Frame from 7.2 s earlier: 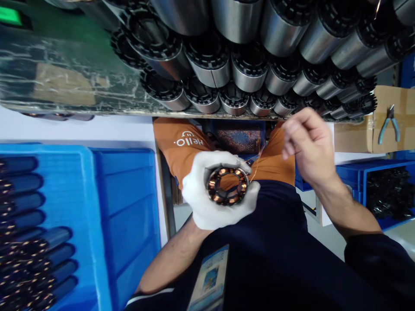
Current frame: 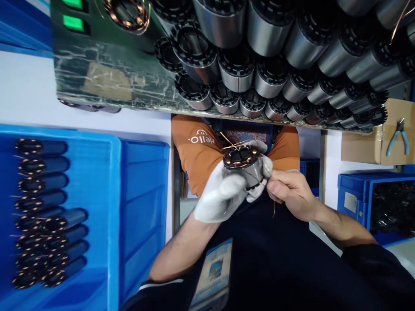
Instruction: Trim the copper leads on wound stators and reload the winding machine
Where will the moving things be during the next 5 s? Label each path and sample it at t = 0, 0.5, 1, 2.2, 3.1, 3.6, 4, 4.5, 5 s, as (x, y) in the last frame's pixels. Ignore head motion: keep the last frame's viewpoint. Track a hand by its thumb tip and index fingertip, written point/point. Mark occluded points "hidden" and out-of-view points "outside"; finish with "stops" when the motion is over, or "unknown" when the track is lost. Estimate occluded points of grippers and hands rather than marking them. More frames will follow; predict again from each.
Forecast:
copper-wound steel stator: hidden (240, 152) (280, 174) (289, 191) (296, 185) (310, 185) (302, 188) (260, 203) (121, 230)
left hand: (256, 175)/(261, 154) (253, 157)/(245, 153) (278, 183)/(261, 145) (278, 206)/(279, 183) (282, 197)/(287, 180) (292, 194)/(287, 191) (294, 198)/(285, 192) (270, 201)/(271, 186) (183, 199)/(176, 175)
right hand: (263, 187)/(281, 202) (262, 228)/(281, 231) (249, 168)/(251, 165) (277, 190)/(284, 198) (301, 199)/(300, 186) unknown

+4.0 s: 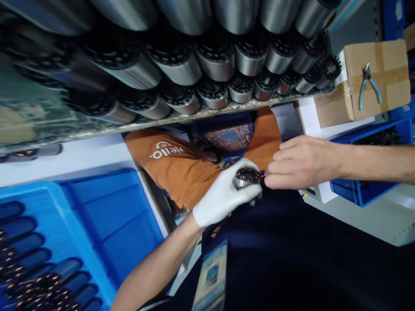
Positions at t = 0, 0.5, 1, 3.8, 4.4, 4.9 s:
copper-wound steel stator: (246, 179) (223, 202) (60, 277) outside stops
copper-wound steel stator: outside outside hidden (189, 170) (207, 184) (175, 184)
left hand: (264, 186)/(258, 182) (246, 195)/(240, 181) (139, 226)/(130, 203) (224, 167)/(204, 152) (242, 186)/(224, 169) (230, 179)/(187, 158)
right hand: (266, 177)/(282, 184) (245, 192)/(257, 187) outside (231, 174)/(210, 176) (242, 205)/(250, 207) (233, 214)/(237, 196)

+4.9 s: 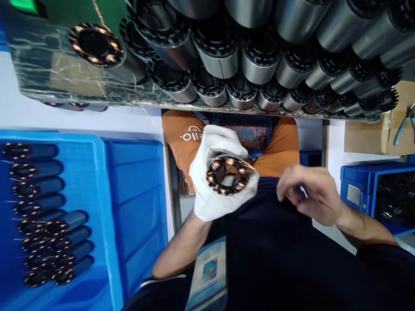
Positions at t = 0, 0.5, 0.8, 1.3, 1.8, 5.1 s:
copper-wound steel stator: (228, 175) (234, 167) (248, 162) (238, 177) (243, 194) outside
left hand: (274, 183)/(238, 152) (258, 184)/(255, 162) (261, 176)/(261, 150) (271, 179)/(255, 133) (271, 188)/(251, 171) (54, 83)/outside
right hand: (286, 222)/(276, 202) (271, 204)/(271, 208) (275, 219)/(268, 218) (273, 182)/(263, 171) (267, 153)/(268, 160) unknown

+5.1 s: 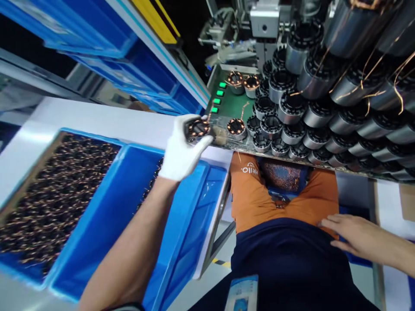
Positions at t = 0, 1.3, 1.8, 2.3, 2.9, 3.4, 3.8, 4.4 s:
copper-wound steel stator: (198, 130) (219, 128) stops
copper-wound steel stator: (235, 82) (193, 57) (290, 192) (271, 196) (272, 187) (284, 203) (273, 196) (274, 194)
left hand: (216, 141)/(201, 119) (221, 70)/(190, 54) (324, 221)/(318, 203) (288, 191)/(282, 185) (287, 200)/(291, 181) (309, 231)/(308, 194) (310, 215)/(292, 197) (316, 222)/(299, 189)

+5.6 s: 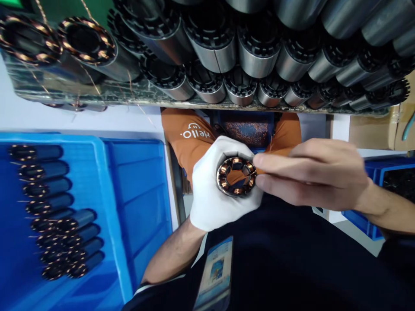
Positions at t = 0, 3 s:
right hand: (272, 173)/(265, 169) (290, 186)/(279, 174)

